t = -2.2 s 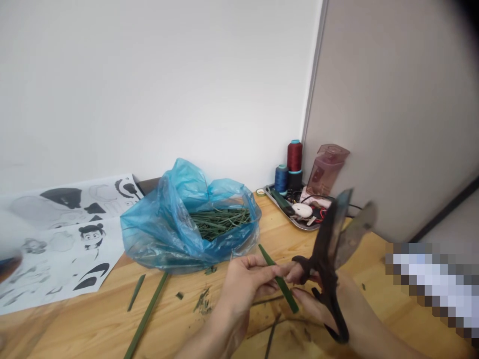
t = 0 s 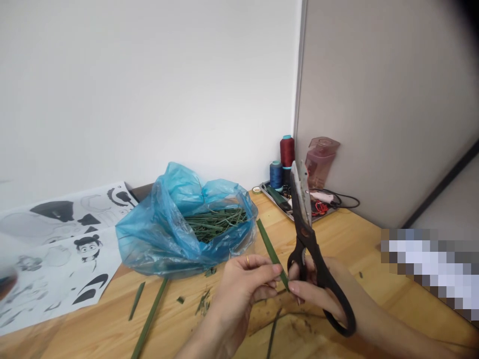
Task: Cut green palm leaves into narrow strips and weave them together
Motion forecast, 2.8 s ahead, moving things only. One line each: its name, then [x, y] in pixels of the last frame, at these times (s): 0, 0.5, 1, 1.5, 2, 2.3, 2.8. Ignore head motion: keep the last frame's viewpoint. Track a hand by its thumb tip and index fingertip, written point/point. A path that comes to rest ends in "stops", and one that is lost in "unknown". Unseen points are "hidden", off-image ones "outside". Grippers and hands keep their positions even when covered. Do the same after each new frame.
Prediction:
black-handled scissors: [307, 239] [325, 205] [254, 189] [279, 146] [265, 207] [258, 214] [275, 141]
short palm leaf piece: [272, 255] [285, 278] [296, 294] [285, 272] [221, 215] [208, 210] [166, 204]
left hand: [284, 265]/[276, 269] [289, 280]/[284, 284] [305, 306]/[296, 311] [294, 290]/[286, 285] [229, 231]/[225, 228] [218, 226]/[215, 223] [184, 218]/[183, 215]
right hand: [288, 284]/[293, 293] [305, 231]/[307, 238] [254, 209]/[258, 214] [267, 180]/[274, 190] [272, 222]/[270, 220] [268, 225]/[267, 224] [259, 186]/[264, 184]

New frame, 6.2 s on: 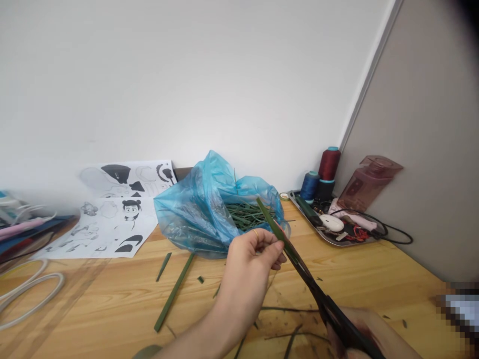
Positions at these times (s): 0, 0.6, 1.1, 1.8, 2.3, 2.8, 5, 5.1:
black-handled scissors: hidden hidden [346, 237] [345, 206] [256, 167] [316, 246] [312, 284] [309, 280]
short palm leaf piece: [274, 226] [274, 226] [294, 243] [309, 273] [338, 300] [280, 230] [260, 213] [261, 213]
left hand: [284, 242]/[286, 253] [283, 242]/[283, 254] [299, 253]/[297, 264] [314, 282]/[310, 286] [335, 332]/[328, 324] [287, 238]/[285, 245] [269, 224]/[270, 234] [269, 224]/[270, 233]

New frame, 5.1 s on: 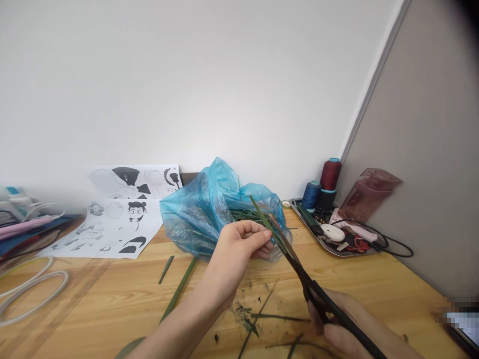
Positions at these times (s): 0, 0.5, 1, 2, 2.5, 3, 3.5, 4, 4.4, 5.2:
black-handled scissors: [311, 287] [326, 241] [335, 224] [329, 216] [342, 247] [369, 286] [320, 276] [346, 235] [332, 236] [339, 239]
short palm leaf piece: [266, 220] [301, 256] [300, 292] [165, 271] hidden hidden hidden hidden hidden hidden
long tapered palm leaf: [251, 330] [251, 330] [251, 330] [251, 330] [251, 330] outside [282, 279] [279, 235] [274, 232] [263, 216]
left hand: [273, 230]/[274, 239] [308, 275]/[308, 282] [296, 300]/[295, 300] [159, 284]/[158, 283] [172, 271]/[168, 274] outside [265, 242]/[258, 237] [282, 232]/[277, 228] [287, 239]/[280, 247] [298, 261]/[285, 257]
right hand: [319, 332]/[317, 327] [302, 280]/[304, 288] [324, 247]/[326, 254] [315, 239]/[315, 246] [342, 277]/[345, 278] [363, 317]/[365, 320] [305, 318]/[305, 311] [317, 270]/[313, 271] [305, 275]/[305, 284] [306, 271]/[302, 270]

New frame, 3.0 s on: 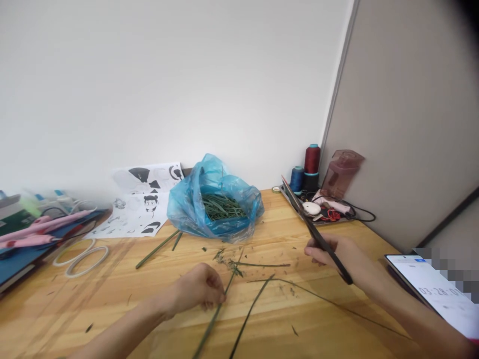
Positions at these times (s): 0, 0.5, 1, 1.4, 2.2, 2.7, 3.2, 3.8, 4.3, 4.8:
black-handled scissors: [313, 231] [274, 224] [287, 194] [284, 198] [288, 199] [291, 209] [268, 221] [263, 234] [261, 237] [263, 239]
long tapered palm leaf: [218, 307] [248, 228] [246, 200] [244, 199] [237, 189] [255, 198] [232, 179] [225, 183] [224, 173] [222, 175]
left hand: [224, 299]/[221, 302] [237, 206]/[234, 204] [249, 198]/[248, 198] [251, 201]/[248, 209] [259, 215]/[253, 216] [264, 223]/[261, 217] [241, 204]/[238, 194] [240, 201]/[229, 188] [240, 201]/[231, 196] [240, 201]/[233, 204]
right hand: [305, 250]/[309, 253] [260, 246]/[263, 246] [267, 217]/[267, 220] [264, 224]/[265, 231] [264, 221]/[265, 223] [265, 228]/[265, 230] [261, 240]/[263, 245] [252, 249]/[256, 252] [252, 252]/[259, 257] [253, 254]/[259, 257]

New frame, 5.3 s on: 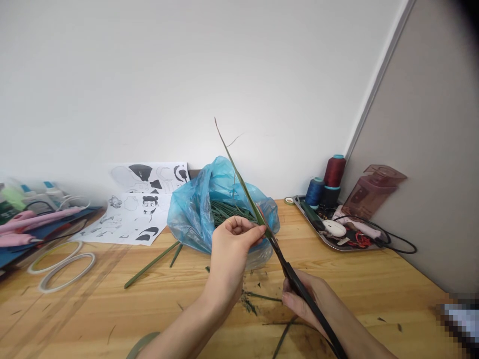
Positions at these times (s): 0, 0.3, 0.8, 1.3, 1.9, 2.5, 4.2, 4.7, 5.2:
black-handled scissors: [290, 273] [291, 274] [292, 275] [293, 274] [293, 276] [295, 272] hidden [304, 270] [309, 262]
long tapered palm leaf: [242, 183] [240, 180] [241, 179] [246, 190] [243, 192] [257, 198] [225, 194] [232, 193] [228, 193]
left hand: [266, 225]/[254, 230] [266, 224]/[254, 228] [264, 225]/[255, 229] [269, 229]/[256, 232] [257, 215]/[256, 219] [274, 233]/[271, 238] [248, 210]/[251, 217] [253, 211]/[256, 219] [246, 209]/[248, 216]
right hand: [280, 292]/[288, 300] [281, 296]/[292, 305] [281, 300]/[293, 310] [283, 297]/[299, 308] [283, 298]/[297, 310] [285, 292]/[303, 310] unknown

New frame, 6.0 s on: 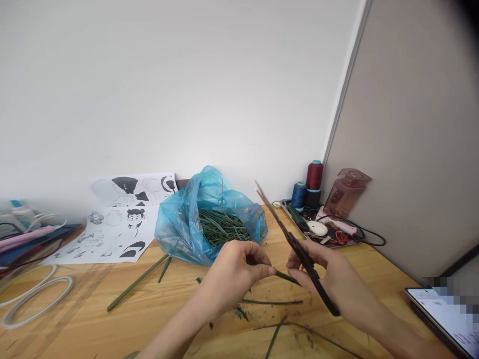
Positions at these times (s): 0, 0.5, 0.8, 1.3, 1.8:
black-handled scissors: [298, 249] [305, 245] [315, 239] [297, 241] [305, 242]
long tapered palm leaf: [286, 277] [284, 280] [290, 278] [276, 274] [272, 244]
left hand: [274, 268]/[271, 272] [283, 265]/[273, 271] [288, 267]/[274, 251] [249, 230]/[231, 226] [255, 230]/[236, 213]
right hand: [290, 265]/[293, 262] [284, 275]/[286, 273] [285, 266]/[292, 269] [282, 279]/[289, 278] [286, 270]/[293, 268]

